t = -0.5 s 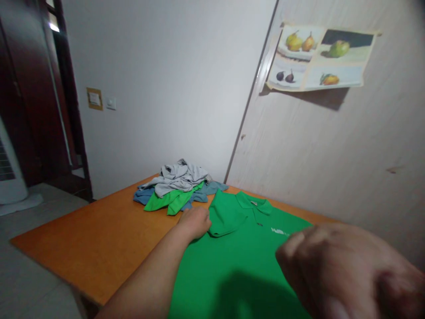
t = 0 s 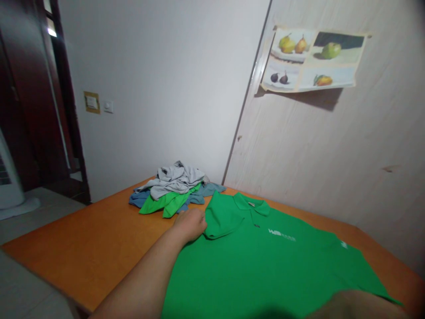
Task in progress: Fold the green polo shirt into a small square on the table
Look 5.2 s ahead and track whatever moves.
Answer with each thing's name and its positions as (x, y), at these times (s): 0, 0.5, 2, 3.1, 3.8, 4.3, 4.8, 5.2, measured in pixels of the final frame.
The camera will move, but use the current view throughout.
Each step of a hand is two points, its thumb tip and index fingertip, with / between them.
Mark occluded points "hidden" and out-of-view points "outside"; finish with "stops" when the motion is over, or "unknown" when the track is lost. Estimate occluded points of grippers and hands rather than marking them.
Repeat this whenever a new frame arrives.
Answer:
green polo shirt with white logo: (259, 266) (258, 264) (255, 267) (251, 268) (251, 271) stops
left hand: (204, 221)/(201, 225) (203, 221)/(202, 226) (198, 210)/(198, 214) (195, 226)/(197, 221) (192, 227)/(196, 222) (200, 222)/(199, 220) (197, 220)/(199, 220) (194, 221)/(196, 223)

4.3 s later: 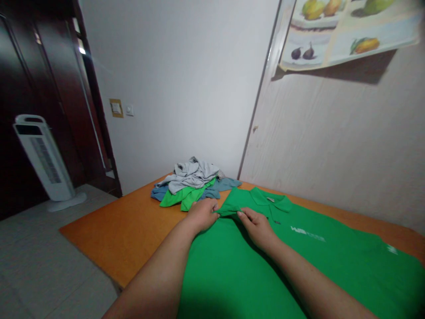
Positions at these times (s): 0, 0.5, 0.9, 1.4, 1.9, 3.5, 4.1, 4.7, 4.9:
green polo shirt with white logo: (272, 269) (273, 269) (272, 270) (271, 268) (268, 264) (267, 260) (269, 264) (267, 274) (266, 275)
left hand: (216, 215)/(215, 214) (213, 214)/(215, 214) (210, 214)/(212, 217) (215, 216)/(214, 219) (214, 221)/(212, 221) (230, 230)/(222, 235) (225, 219)/(226, 222) unknown
right hand: (239, 214)/(239, 222) (239, 213)/(238, 220) (235, 219)/(235, 224) (230, 231)/(234, 236) (245, 219)/(247, 219) (258, 208)/(256, 205) (236, 222)/(246, 207) (225, 254)/(216, 230) (225, 263)/(217, 231)

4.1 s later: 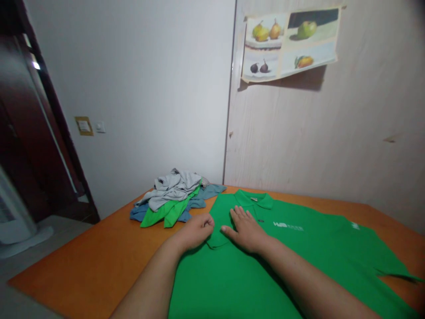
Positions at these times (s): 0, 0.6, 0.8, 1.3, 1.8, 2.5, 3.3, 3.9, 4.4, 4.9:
green polo shirt with white logo: (258, 266) (256, 277) (256, 278) (258, 271) (257, 268) (250, 261) (274, 251) stops
right hand: (222, 230)/(232, 212) (213, 266)/(203, 242) (214, 276)/(204, 243) (215, 239)/(215, 221) (218, 234)/(222, 216) (223, 228)/(231, 214) (222, 227)/(230, 213) unknown

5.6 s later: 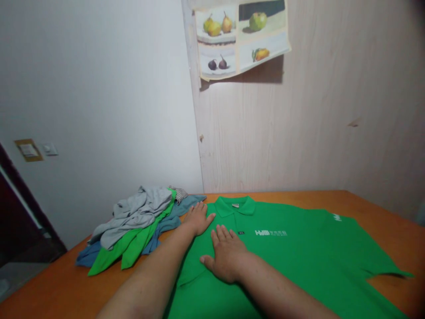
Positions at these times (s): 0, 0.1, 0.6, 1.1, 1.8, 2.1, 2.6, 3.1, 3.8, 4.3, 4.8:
green polo shirt with white logo: (260, 257) (259, 254) (236, 282) (237, 289) (249, 293) (249, 293) (249, 308) (248, 305) (249, 314) (248, 314) outside
left hand: (214, 216)/(207, 207) (213, 216)/(206, 208) (199, 245)/(196, 232) (204, 246)/(196, 231) (205, 245)/(197, 229) (205, 246)/(200, 232) (183, 230)/(190, 229) (175, 256)/(182, 242) (158, 266)/(164, 262) (163, 258)/(167, 258) (163, 262)/(165, 260)
right hand: (201, 257)/(213, 232) (201, 257)/(213, 232) (200, 258)/(213, 232) (209, 256)/(220, 231) (271, 265)/(282, 242) stops

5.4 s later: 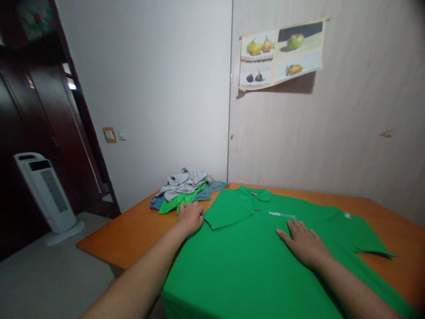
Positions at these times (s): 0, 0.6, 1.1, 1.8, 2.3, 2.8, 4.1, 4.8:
green polo shirt with white logo: (258, 255) (257, 254) (257, 252) (264, 247) stops
left hand: (199, 217)/(202, 217) (209, 214)/(208, 216) (225, 221)/(227, 217) (255, 220)/(248, 209) (265, 227)/(255, 213) (266, 227)/(255, 214) unknown

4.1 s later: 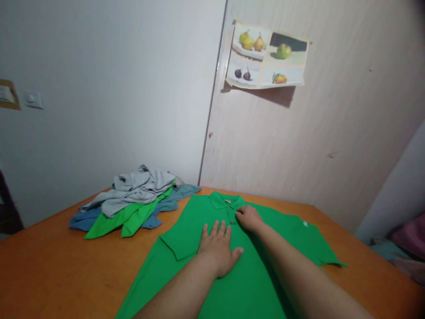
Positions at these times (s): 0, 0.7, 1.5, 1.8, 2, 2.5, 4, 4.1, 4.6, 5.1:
right hand: (238, 211)/(238, 211) (240, 232)/(241, 222) (272, 241)/(272, 233) (301, 227)/(298, 230) (316, 230)/(316, 233) (312, 236)/(324, 239) (272, 244)/(267, 238) (272, 242)/(267, 235) (299, 221)/(291, 224) (285, 252)/(279, 243)

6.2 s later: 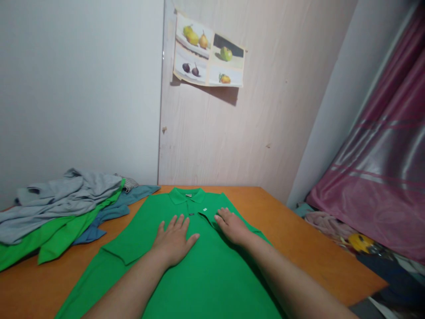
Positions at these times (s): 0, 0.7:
right hand: (215, 218)/(218, 212) (219, 207)/(225, 203)

